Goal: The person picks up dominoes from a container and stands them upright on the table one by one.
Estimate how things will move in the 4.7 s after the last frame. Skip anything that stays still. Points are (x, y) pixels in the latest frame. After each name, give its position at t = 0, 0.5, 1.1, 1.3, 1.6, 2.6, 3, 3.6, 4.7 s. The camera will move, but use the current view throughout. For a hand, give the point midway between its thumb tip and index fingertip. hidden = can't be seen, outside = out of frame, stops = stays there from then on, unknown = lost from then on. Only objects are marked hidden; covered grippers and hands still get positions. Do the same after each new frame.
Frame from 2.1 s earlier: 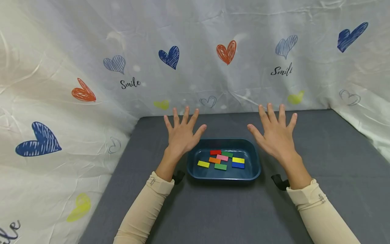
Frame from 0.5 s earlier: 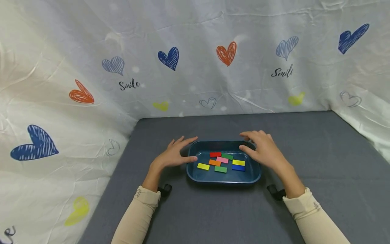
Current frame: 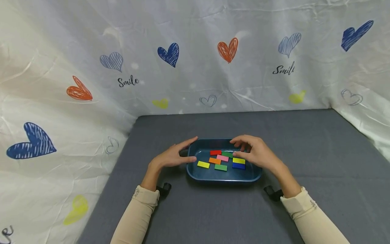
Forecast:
green domino: (221, 167) (221, 167) (221, 167) (221, 167) (221, 167) (218, 167) (218, 166) (218, 164) (267, 139)
right hand: (231, 150) (226, 155) (217, 164) (217, 165) (217, 167) (214, 167) (214, 167) (214, 165) (264, 139)

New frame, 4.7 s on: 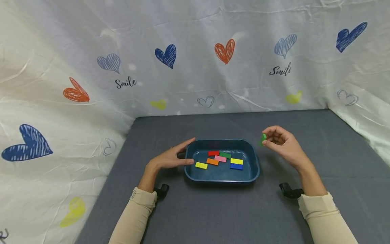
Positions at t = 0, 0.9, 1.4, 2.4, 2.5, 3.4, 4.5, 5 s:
green domino: (264, 139) (264, 153) (264, 154) hidden hidden (262, 153) stops
right hand: (261, 139) (263, 154) (263, 153) (239, 142) (232, 145) (204, 156) (197, 160) (197, 163)

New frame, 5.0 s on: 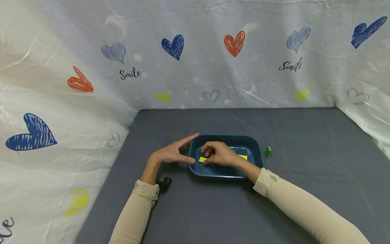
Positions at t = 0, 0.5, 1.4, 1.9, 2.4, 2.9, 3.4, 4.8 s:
yellow domino: (204, 160) (204, 160) (204, 157) (204, 156) (215, 147) (237, 140) (268, 132) (277, 151)
right hand: (201, 159) (200, 160) (199, 158) (201, 156) (212, 147) (235, 139) (267, 131) (276, 151)

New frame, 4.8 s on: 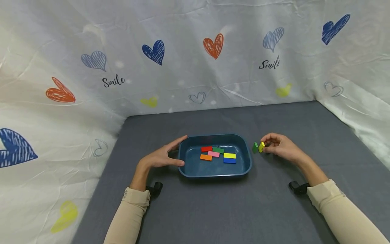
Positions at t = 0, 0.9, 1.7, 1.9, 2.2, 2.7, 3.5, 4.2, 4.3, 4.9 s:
blue domino: (230, 161) (230, 161) (230, 161) (230, 161) (230, 161) (230, 161) hidden hidden hidden (216, 161)
right hand: (261, 147) (261, 147) (260, 138) (255, 136) (243, 137) (222, 145) (216, 155) (208, 156) (206, 156) (203, 153)

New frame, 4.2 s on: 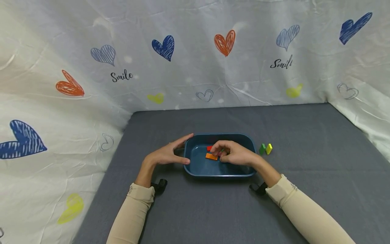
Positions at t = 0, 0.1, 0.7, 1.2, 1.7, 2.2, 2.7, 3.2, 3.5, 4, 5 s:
blue domino: hidden hidden (223, 161) (220, 160) (220, 160) (220, 160) (220, 159) (218, 156) (219, 153) (234, 143) (279, 140)
right hand: (215, 156) (213, 156) (210, 153) (218, 158) (217, 160) (216, 162) (215, 160) (214, 157) (216, 154) (232, 143) (277, 139)

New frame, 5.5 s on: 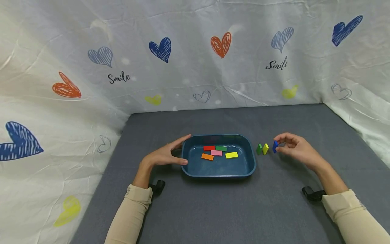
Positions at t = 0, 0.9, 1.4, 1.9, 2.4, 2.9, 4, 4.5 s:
right hand: (274, 145) (272, 148) (271, 148) (270, 148) (270, 148) (270, 149) (269, 147) (262, 138)

